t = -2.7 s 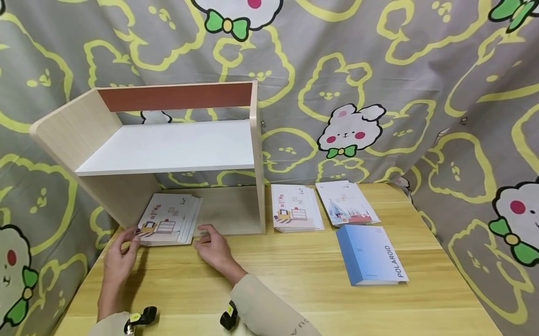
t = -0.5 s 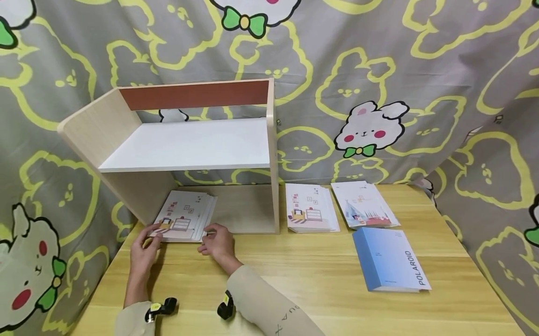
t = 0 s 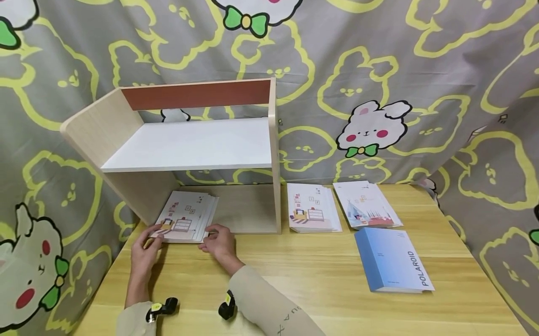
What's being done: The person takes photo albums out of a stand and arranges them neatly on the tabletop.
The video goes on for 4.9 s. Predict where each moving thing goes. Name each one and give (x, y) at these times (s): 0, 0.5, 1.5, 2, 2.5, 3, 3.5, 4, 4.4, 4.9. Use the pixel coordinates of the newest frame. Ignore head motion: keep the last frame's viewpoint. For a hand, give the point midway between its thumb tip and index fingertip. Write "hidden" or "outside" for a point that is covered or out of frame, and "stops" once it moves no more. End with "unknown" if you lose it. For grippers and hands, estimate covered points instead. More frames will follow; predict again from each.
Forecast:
white photo album stack with room illustration: (187, 217) (186, 218) (186, 217) (188, 216) (190, 214) (191, 214) (194, 214) (201, 218) (202, 219) (205, 221)
left hand: (158, 231) (158, 233) (160, 235) (161, 236) (162, 234) (163, 231) (166, 235) (172, 239) (172, 236) (175, 236)
right hand: (203, 237) (202, 238) (205, 236) (210, 237) (212, 236) (215, 236) (221, 236) (229, 228) (233, 227) (235, 229)

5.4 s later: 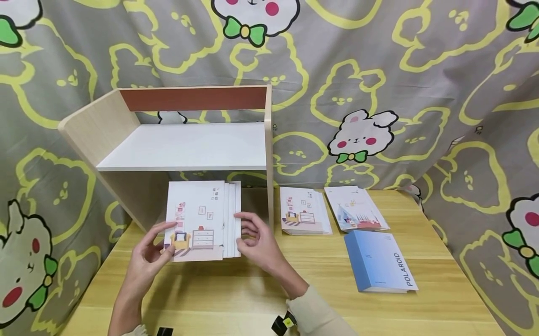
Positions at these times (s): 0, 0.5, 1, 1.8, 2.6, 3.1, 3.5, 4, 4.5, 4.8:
white photo album stack with room illustration: (203, 221) (204, 222) (209, 220) (223, 219) (237, 218) (248, 218) (257, 219) (270, 217) (282, 217) (291, 216)
left hand: (173, 237) (173, 239) (178, 240) (193, 239) (205, 238) (217, 237) (226, 238) (238, 236) (250, 235) (259, 234)
right hand: (235, 230) (238, 231) (244, 232) (261, 227) (278, 226) (288, 225) (297, 226) (311, 226) (326, 227) (334, 227)

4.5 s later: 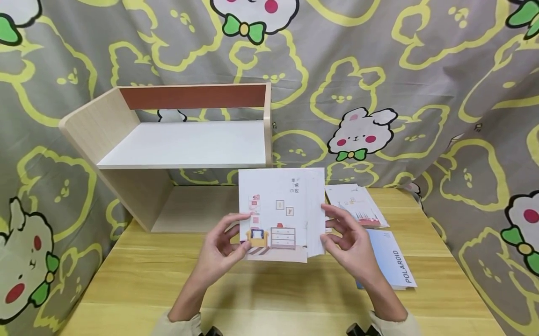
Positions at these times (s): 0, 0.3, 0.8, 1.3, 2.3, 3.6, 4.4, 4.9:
white photo album stack with room illustration: (281, 215) (290, 214) (304, 215) (312, 217) (313, 221) (314, 231) (314, 236) (313, 238)
left hand: (250, 232) (258, 231) (273, 232) (283, 233) (284, 234) (287, 243) (288, 246) (287, 248)
right hand: (324, 224) (333, 224) (344, 227) (352, 229) (352, 232) (350, 240) (348, 243) (346, 245)

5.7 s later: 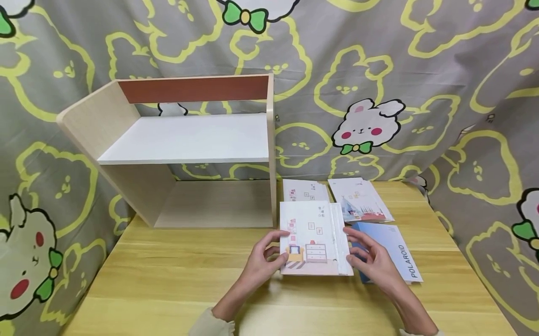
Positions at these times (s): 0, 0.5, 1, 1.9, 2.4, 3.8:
white photo album stack with room illustration: (314, 238) (315, 241) (315, 245) (317, 249) (317, 253) (315, 256)
left hand: (289, 247) (291, 250) (293, 254) (294, 257) (294, 262) (294, 264)
right hand: (347, 243) (347, 246) (348, 250) (348, 253) (348, 257) (347, 264)

